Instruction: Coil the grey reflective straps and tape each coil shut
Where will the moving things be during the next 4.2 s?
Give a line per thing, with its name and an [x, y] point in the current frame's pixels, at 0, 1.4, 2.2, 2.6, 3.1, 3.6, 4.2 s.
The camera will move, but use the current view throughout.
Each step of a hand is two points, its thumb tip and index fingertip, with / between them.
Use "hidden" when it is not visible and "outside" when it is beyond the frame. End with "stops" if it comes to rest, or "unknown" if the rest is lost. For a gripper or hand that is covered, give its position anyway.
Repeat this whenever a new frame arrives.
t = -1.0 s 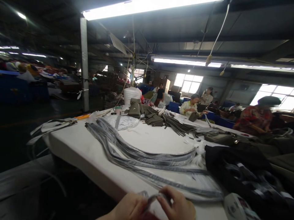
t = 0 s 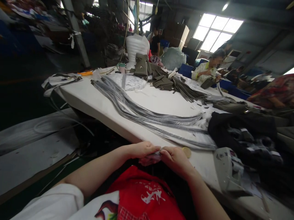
grey reflective strap: [153, 157] [159, 168] [154, 175] [151, 181] [150, 180] [150, 176] [150, 177]
white paper strip: hidden hidden [195, 128] [178, 136] [182, 137] [166, 155] [157, 171]
left hand: [162, 146]/[154, 163] [163, 161]/[156, 167] [161, 162]/[156, 167] [161, 164]/[156, 170] [159, 164]/[156, 169] [157, 162]/[155, 166] [157, 159]/[158, 167]
right hand: [162, 151]/[163, 159] [195, 133]/[194, 135] [196, 126]/[193, 125] [180, 138]/[182, 138] [184, 135]/[182, 133] [182, 145]/[178, 140] [167, 178]/[162, 173]

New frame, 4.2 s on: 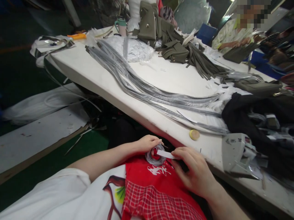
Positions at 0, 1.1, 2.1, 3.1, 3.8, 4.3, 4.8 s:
grey reflective strap: [156, 156] [154, 157] [158, 161] [160, 159] [166, 147] [169, 142] [175, 145]
white paper strip: [165, 155] [160, 160] [168, 151] [166, 147] [170, 144] [168, 142] [174, 143]
left hand: [164, 140]/[164, 147] [165, 142]/[164, 148] [166, 153]/[167, 155] [167, 149]/[163, 145] [174, 141]/[172, 141] [173, 144]/[169, 140] [180, 144]/[175, 140]
right hand: [176, 162]/[171, 157] [166, 169]/[157, 164] [163, 142]/[162, 149] [166, 150]/[165, 150] [172, 156]/[169, 140] [198, 117]/[195, 115] [256, 163]/[246, 166]

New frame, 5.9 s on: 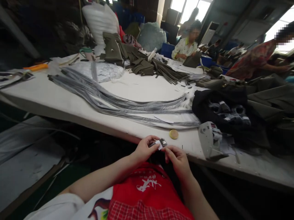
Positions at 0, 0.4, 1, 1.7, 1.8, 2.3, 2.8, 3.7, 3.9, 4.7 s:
grey reflective strap: [159, 145] [153, 143] [152, 139] [206, 123] [238, 102] hidden hidden hidden hidden hidden
grey reflective strap: hidden hidden [140, 114] [140, 114] [140, 114] [140, 114] [140, 114] [50, 141] [45, 132] [123, 144]
white paper strip: [159, 145] [153, 142] [151, 142] [211, 120] [240, 99] hidden hidden hidden hidden hidden
left hand: [162, 144]/[160, 140] [154, 141]/[154, 138] [151, 141]/[153, 140] [144, 141]/[146, 131] [143, 141]/[146, 132] [136, 141]/[138, 138] [137, 145]/[140, 142] [50, 115]/[71, 112] [7, 127]/[45, 120] [128, 154]/[135, 159]
right hand: [166, 148]/[162, 150] [154, 144]/[153, 152] [151, 144]/[151, 152] [193, 127]/[197, 124] [219, 111]/[226, 111] [168, 124]/[167, 124] [165, 122]/[162, 119] unknown

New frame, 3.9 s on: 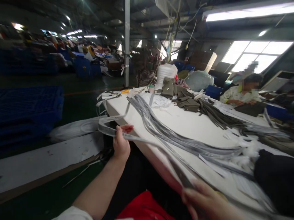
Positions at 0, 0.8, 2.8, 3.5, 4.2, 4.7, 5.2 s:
grey reflective strap: [147, 142] [174, 175] hidden [200, 176] [190, 170] [174, 146] [196, 179]
left hand: [120, 126]/[131, 128] [170, 189]/[172, 200] unknown
right hand: [181, 176]/[178, 188] [177, 152]/[172, 153] unknown

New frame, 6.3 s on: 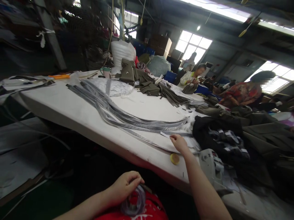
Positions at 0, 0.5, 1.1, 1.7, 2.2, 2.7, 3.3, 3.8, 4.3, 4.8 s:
grey reflective strap: [134, 202] [131, 199] [131, 197] [132, 195] [131, 200] [134, 198] [135, 199] [148, 181] [153, 180] [163, 176]
white paper strip: [166, 135] [169, 136] [168, 139] [137, 194] [137, 188] [139, 182] [138, 184] [147, 178] [156, 177] [167, 175]
white paper strip: [166, 135] [169, 136] [172, 143] [170, 140] stops
left hand: [143, 180]/[142, 187] [140, 177]/[137, 183] [140, 173]/[138, 180] [138, 174]/[141, 178] [138, 177]/[141, 185] [140, 182]/[140, 189] [141, 190]/[138, 184] [150, 173]/[149, 173] [157, 174]/[154, 174] [168, 173]/[163, 170]
right hand: [169, 141]/[168, 141] [172, 140]/[172, 141] [171, 140]/[169, 140] [147, 191]/[154, 195] [140, 181]/[143, 185] [139, 177]/[140, 183] [142, 183]/[140, 185] [168, 183]/[165, 167] [228, 179]/[226, 184] [208, 192]/[205, 196]

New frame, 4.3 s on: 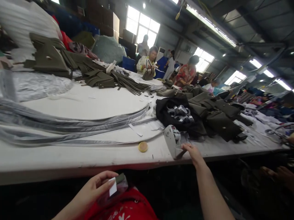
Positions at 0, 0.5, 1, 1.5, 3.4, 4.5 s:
grey reflective strap: [115, 188] [126, 176] [121, 167] [123, 164] hidden hidden
grey reflective strap: [87, 144] [87, 144] [87, 144] [87, 144] outside [67, 205]
white paper strip: [113, 186] [125, 176] [121, 168] [120, 170] hidden hidden
left hand: [117, 179]/[118, 178] [129, 171]/[128, 168] [123, 164]/[123, 162] [120, 167]/[124, 162] unknown
right hand: [183, 144]/[183, 148] [171, 163]/[170, 166] [124, 171]/[125, 179] [118, 172]/[116, 178] [114, 206]/[124, 209] [91, 174]/[84, 173]

